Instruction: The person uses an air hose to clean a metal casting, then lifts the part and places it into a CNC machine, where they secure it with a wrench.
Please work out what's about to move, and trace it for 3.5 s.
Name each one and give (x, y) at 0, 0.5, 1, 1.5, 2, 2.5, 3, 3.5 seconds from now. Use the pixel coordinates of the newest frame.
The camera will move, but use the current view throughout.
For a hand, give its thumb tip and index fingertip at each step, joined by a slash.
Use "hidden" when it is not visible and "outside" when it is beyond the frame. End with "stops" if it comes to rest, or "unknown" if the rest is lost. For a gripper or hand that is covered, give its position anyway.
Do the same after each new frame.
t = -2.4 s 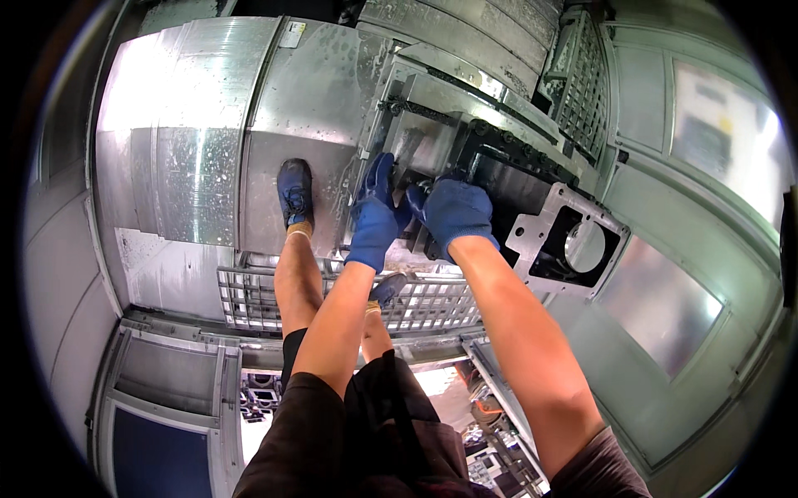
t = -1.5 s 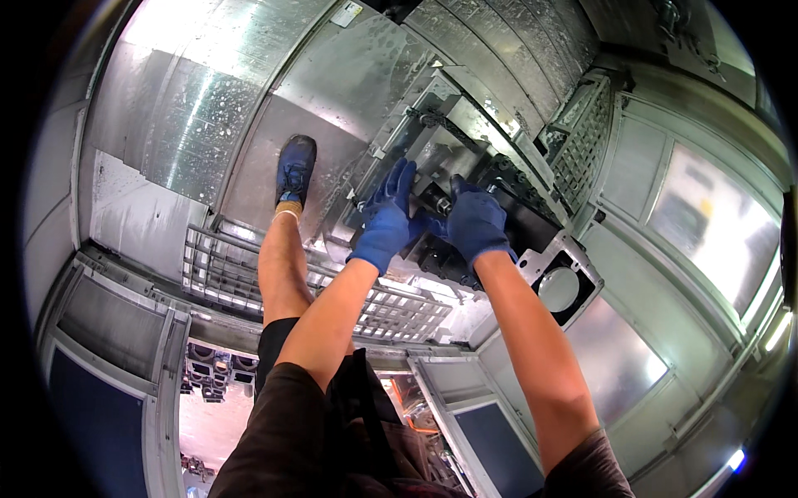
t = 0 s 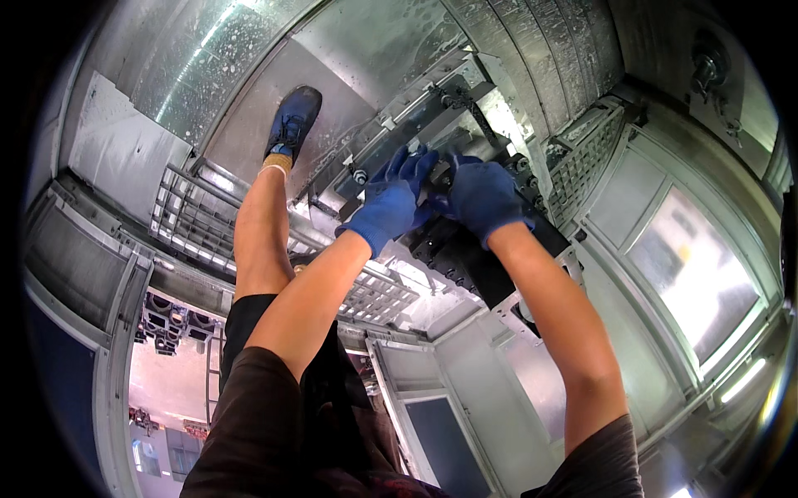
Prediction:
dark steel clamp with nut: (440, 182) (440, 173) (440, 173) (438, 172) (455, 193) (447, 190) stops
left hand: (432, 201)/(434, 153) (405, 188)/(406, 152) (403, 186)/(410, 158) (410, 189)/(408, 150) (439, 199)/(434, 149) (431, 199)/(431, 148) (432, 193)/(433, 152) (430, 192)/(435, 153)
right hand: (448, 192)/(459, 185) (434, 186)/(453, 167) (436, 185)/(451, 171) (433, 186)/(451, 169) (464, 216)/(484, 202) (454, 194)/(463, 204) (450, 194)/(467, 209) (446, 195)/(461, 199)

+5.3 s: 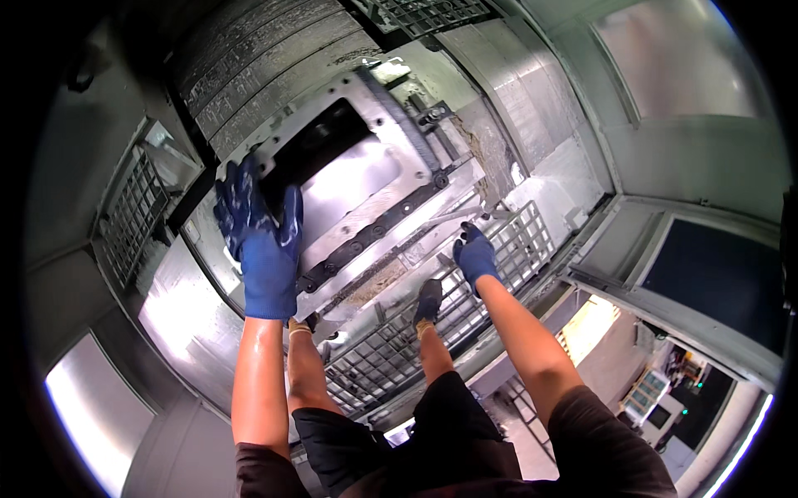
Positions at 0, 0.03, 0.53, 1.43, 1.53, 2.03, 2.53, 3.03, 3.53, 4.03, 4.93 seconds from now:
long silver ring wrench: (451, 215) (451, 215) (451, 215) (486, 240) (466, 219) (510, 165) (480, 99) (447, 83) (468, 107) (474, 147) (479, 106)
left hand: (285, 192)/(250, 157) (285, 194)/(252, 158) (269, 203)/(247, 167) (275, 200)/(253, 166) (279, 199)/(256, 165) (296, 181)/(254, 165) (324, 184)/(304, 159) (331, 189)/(330, 188) (332, 189)/(330, 192) (333, 176)/(330, 186) (332, 188)/(331, 189)
right hand: (459, 242)/(464, 223) (459, 241)/(465, 222) (477, 214)/(475, 194) (477, 276)/(472, 277) (469, 267)/(464, 271) (531, 187)/(542, 188) (510, 94)/(515, 85) (463, 48)/(464, 43) (492, 103)/(502, 101) (496, 178)/(502, 180) (513, 113)/(517, 105)

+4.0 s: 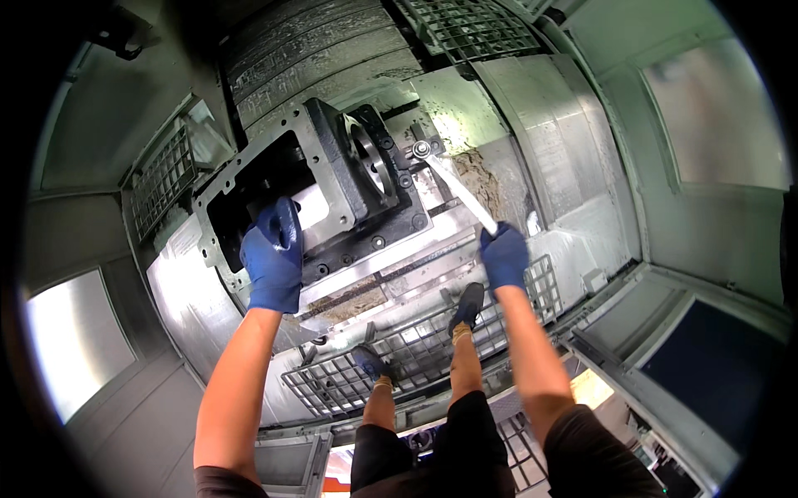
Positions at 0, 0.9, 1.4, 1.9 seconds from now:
long silver ring wrench: (460, 192) (477, 147) (465, 129) (465, 129)
right hand: (487, 228)/(495, 232) (524, 159)/(530, 150) (506, 111)/(512, 107) (494, 110)/(509, 110)

